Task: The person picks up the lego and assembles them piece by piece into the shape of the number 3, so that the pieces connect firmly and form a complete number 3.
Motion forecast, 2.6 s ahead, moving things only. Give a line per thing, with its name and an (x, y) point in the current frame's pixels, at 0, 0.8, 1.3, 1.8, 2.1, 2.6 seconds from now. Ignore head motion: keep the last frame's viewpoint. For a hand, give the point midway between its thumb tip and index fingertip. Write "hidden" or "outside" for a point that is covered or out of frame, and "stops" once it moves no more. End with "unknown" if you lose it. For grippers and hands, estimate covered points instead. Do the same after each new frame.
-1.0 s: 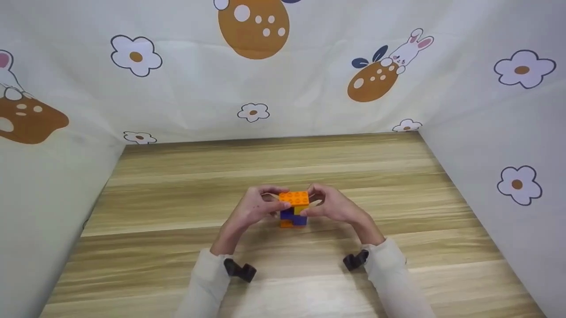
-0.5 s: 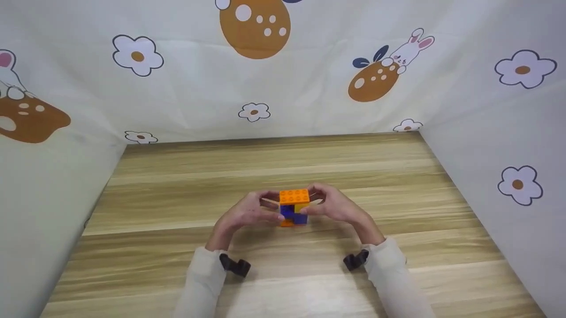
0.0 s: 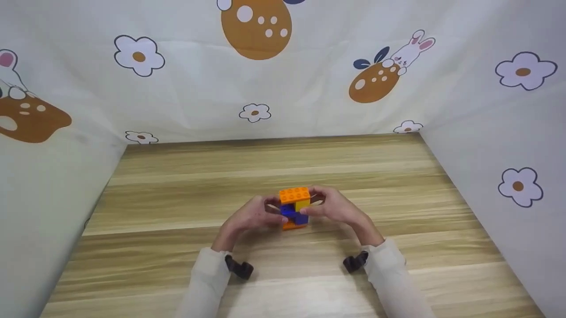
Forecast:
orange, yellow and blue lego assembly: (295, 208) (297, 193) (299, 185) (299, 189) stops
left hand: (284, 215) (282, 193) (283, 195) (283, 202) stops
right hand: (297, 206) (300, 193) (302, 189) (302, 200) stops

